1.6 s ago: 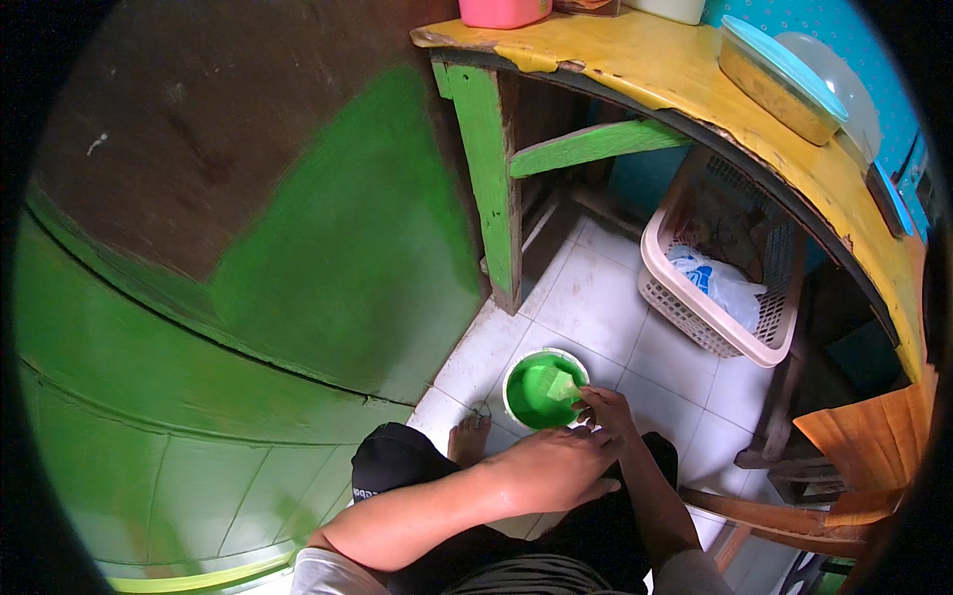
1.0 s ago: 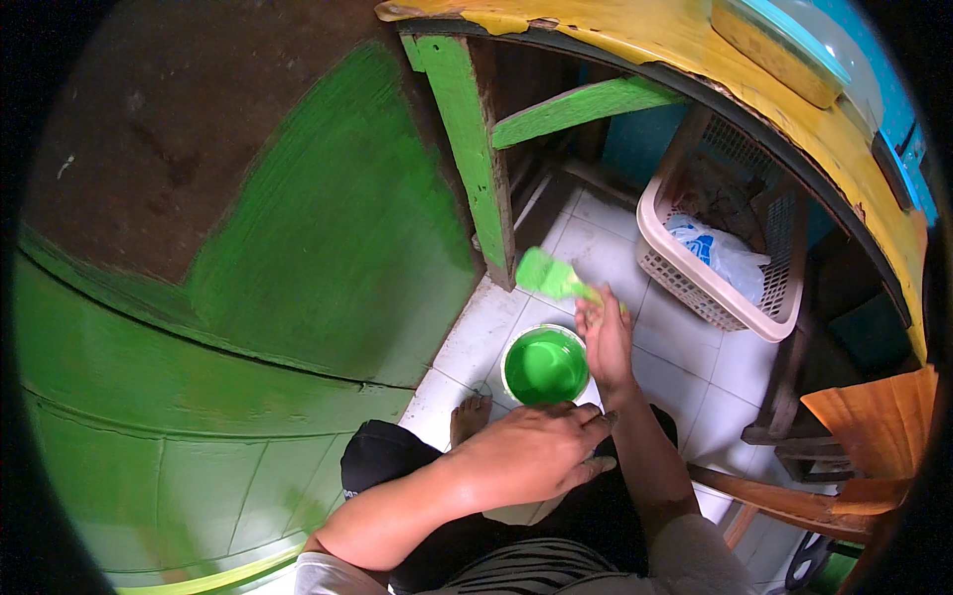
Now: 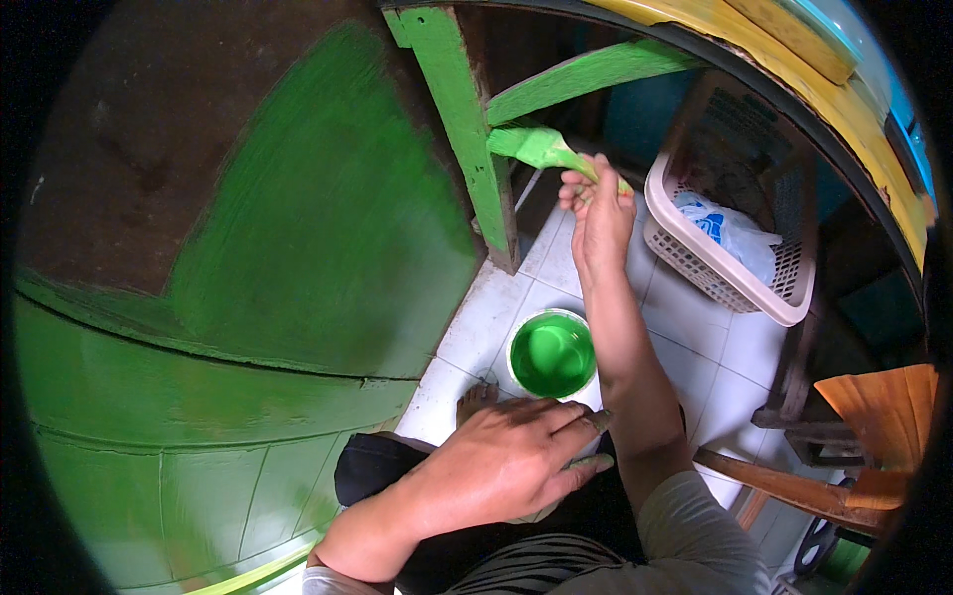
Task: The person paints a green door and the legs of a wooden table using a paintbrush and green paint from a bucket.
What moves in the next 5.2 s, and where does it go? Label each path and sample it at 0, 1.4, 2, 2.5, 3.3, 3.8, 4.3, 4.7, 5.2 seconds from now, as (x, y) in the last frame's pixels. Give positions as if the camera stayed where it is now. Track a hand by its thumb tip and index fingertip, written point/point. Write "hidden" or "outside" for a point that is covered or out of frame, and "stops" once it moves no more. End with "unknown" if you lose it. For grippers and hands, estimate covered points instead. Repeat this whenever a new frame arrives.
paintbrush with green paint: (557, 153) (544, 204) (535, 239) (570, 330) (549, 334) (588, 335) (557, 264) (564, 263) (551, 266)
left hand: (595, 471)/(608, 419) (585, 485)/(604, 433) (598, 480)/(605, 423) (594, 501)/(586, 448) (605, 502)/(602, 448) (599, 496)/(604, 434) (593, 494)/(585, 435) (576, 487)/(586, 422) (565, 488)/(569, 428)
right hand: (599, 160)/(578, 163) (578, 208)/(562, 210) (556, 235)/(546, 240) (572, 319)/(572, 326) (553, 342)/(552, 332) (617, 328)/(606, 333) (565, 262)/(562, 267) (568, 259)/(566, 263) (556, 261)/(553, 265)

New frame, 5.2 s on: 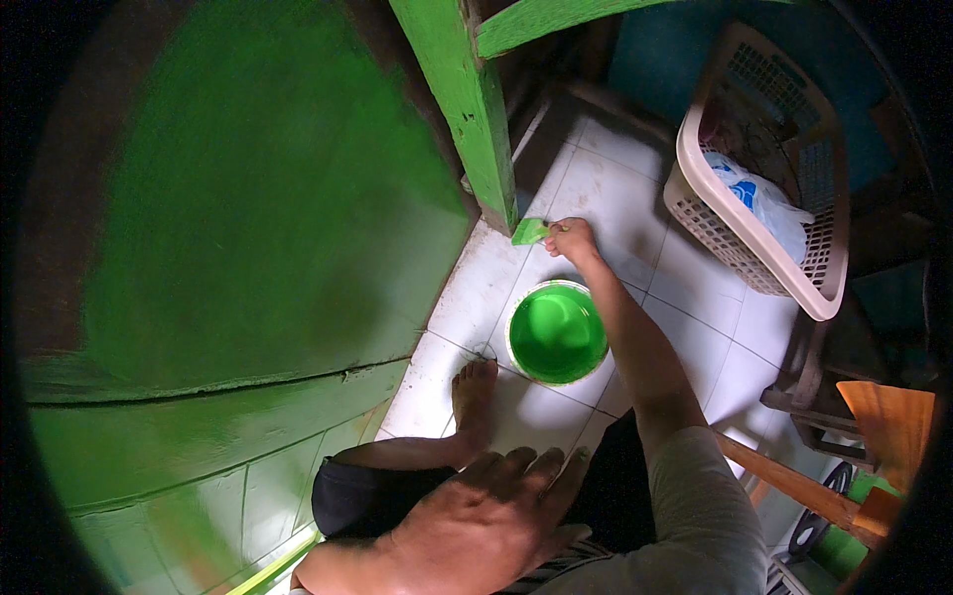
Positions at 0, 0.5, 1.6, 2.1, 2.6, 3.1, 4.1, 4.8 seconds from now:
paintbrush with green paint: (542, 231) (533, 227) (536, 201) (532, 164) (521, 127) outside outside outside
left hand: (572, 529)/(576, 459) (561, 529)/(555, 464) (605, 525)/(591, 444) (612, 532)/(606, 451) (617, 533)/(615, 460) (599, 533)/(566, 487) (599, 532)/(585, 470) (578, 531)/(576, 471)
right hand: (548, 224)/(545, 229) (543, 220)/(539, 226) (554, 216)/(551, 206) (559, 182)/(554, 163) (555, 167)/(553, 134) (594, 33)/(581, 1) (588, 2)/outside (589, 2)/outside

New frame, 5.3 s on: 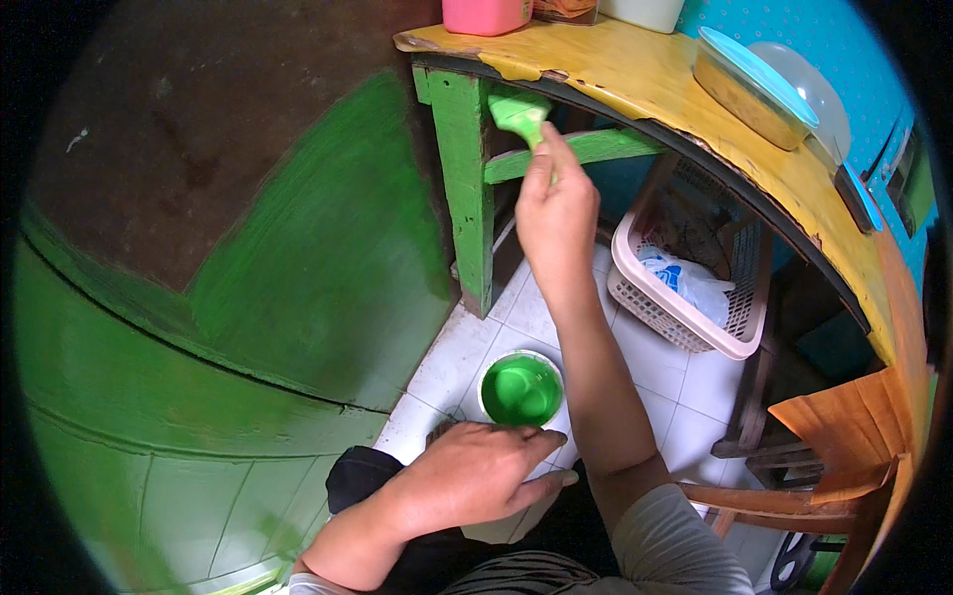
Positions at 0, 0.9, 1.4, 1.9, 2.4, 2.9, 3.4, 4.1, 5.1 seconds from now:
paintbrush with green paint: (530, 128) (500, 184) (531, 161) (499, 179) (486, 180) (465, 186) (484, 172) (496, 161) (503, 156)
left hand: (557, 480)/(549, 442) (557, 480)/(555, 435) (552, 480)/(557, 434) (553, 480)/(565, 433) (569, 476)/(553, 446) (569, 481)/(560, 438) (552, 484)/(555, 441) (560, 482)/(553, 442) (582, 482)/(560, 458)
right hand: (542, 156)/(547, 136) (528, 200)/(528, 175) (535, 186)/(534, 171) (513, 201)/(515, 197) (500, 204)/(510, 171) (441, 206)/(442, 200) (485, 178)/(455, 187) (489, 150)/(466, 174) (504, 141)/(476, 164)

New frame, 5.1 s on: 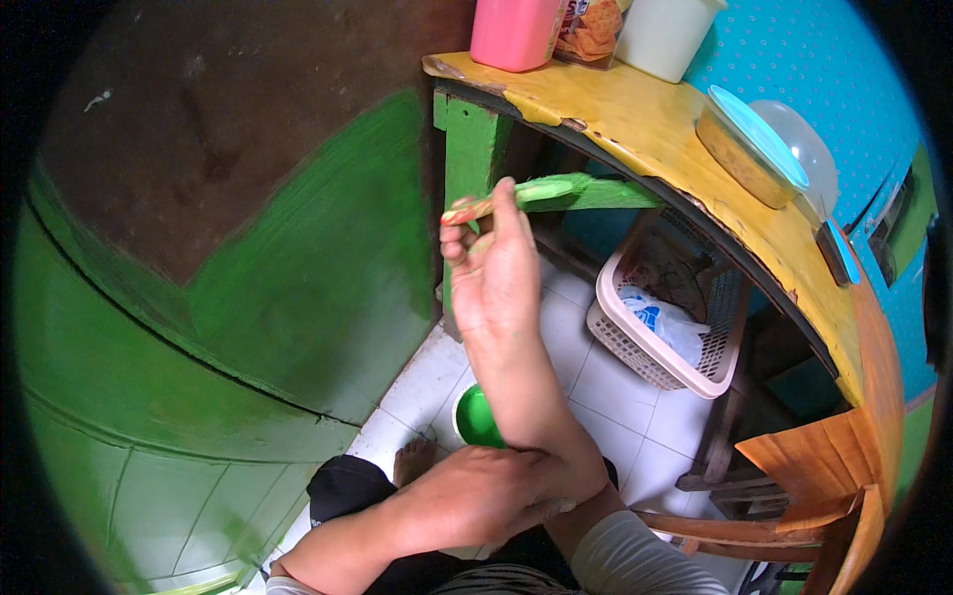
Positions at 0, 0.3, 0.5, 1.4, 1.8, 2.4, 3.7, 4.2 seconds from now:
paintbrush with green paint: (518, 195) (515, 195) (532, 188) (480, 204) (472, 208) (548, 196) (513, 381) (496, 400)
left hand: (565, 504)/(543, 481) (564, 513)/(550, 485) (567, 515)/(557, 490) (572, 519)/(571, 491) (566, 519)/(565, 492) (580, 517)/(578, 490) (562, 540)/(546, 517) (536, 545)/(538, 527)
right hand: (521, 180)/(491, 199) (514, 181)/(482, 198) (529, 173)/(497, 190) (476, 192)/(453, 211) (462, 199)/(442, 222) (549, 187)/(519, 205) (523, 385)/(524, 384) (491, 410)/(495, 407)

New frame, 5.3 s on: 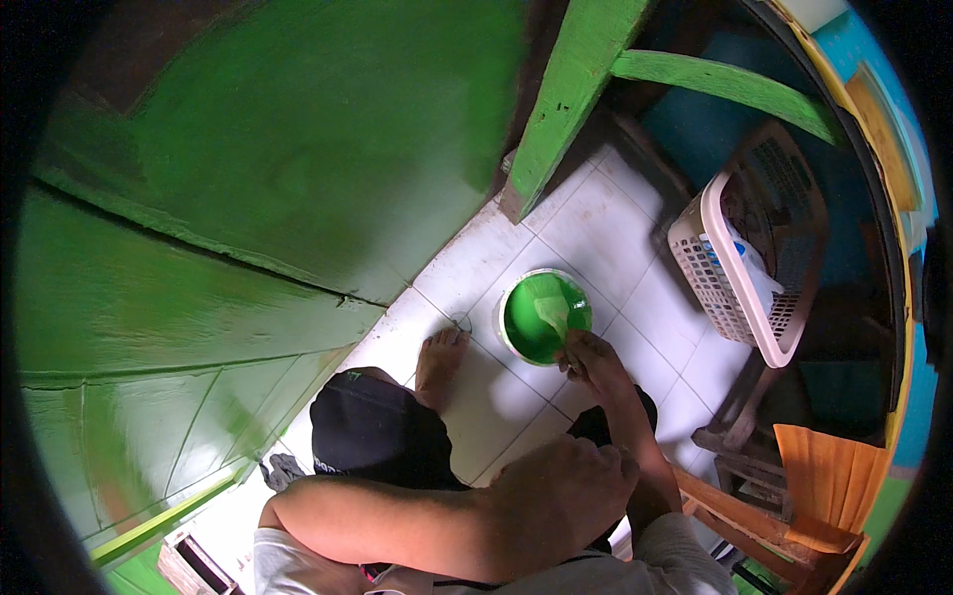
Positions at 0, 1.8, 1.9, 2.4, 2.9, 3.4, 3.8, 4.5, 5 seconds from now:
paintbrush with green paint: (560, 324) (497, 204) (495, 202) (497, 217) (487, 230) (475, 231) (504, 220) (497, 234) (483, 236)
left hand: (597, 505)/(594, 479) (622, 481)/(633, 456) (621, 475)/(631, 451) (630, 481)/(640, 458) (637, 477)/(638, 458) (635, 465)/(628, 444) (609, 461)/(613, 438) (615, 465)/(616, 444) (624, 483)/(616, 441)
right hand: (571, 335)/(563, 340) (489, 205)/(483, 205) (482, 211)/(476, 212) (495, 224)/(489, 228) (470, 234)/(472, 229) (466, 230)/(464, 229) (480, 225)/(483, 222) (483, 236)/(480, 233) (474, 238)/(469, 235)

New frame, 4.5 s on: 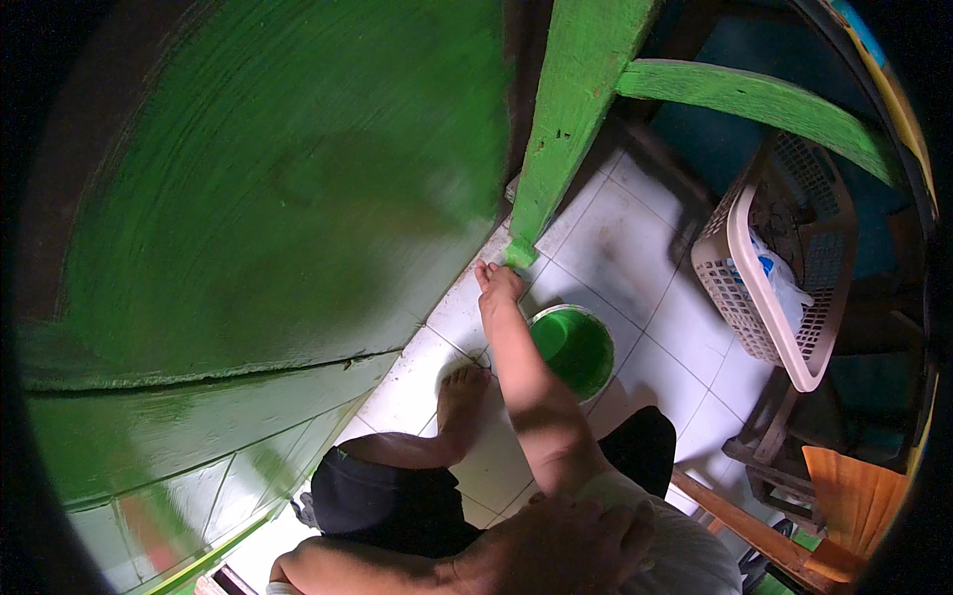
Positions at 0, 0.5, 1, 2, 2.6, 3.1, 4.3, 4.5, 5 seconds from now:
paintbrush with green paint: (514, 262) (500, 264) (516, 257) (586, 253) (586, 240) (571, 215) (628, 121) (598, 210) (609, 358)
left hand: (623, 550)/(628, 525) (631, 565)/(628, 524) (629, 566)/(632, 525) (619, 567)/(631, 541) (643, 556)/(642, 522) (655, 549)/(657, 515) (695, 528)/(690, 495) (698, 524)/(702, 485) (632, 570)/(621, 532)
right hand: (500, 265)/(496, 261) (491, 267)/(485, 265) (507, 267)/(505, 264) (566, 260)/(565, 267) (598, 265)/(588, 253) (582, 239)/(583, 215) (637, 175)/(641, 131) (613, 237)/(616, 205) (627, 365)/(624, 359)

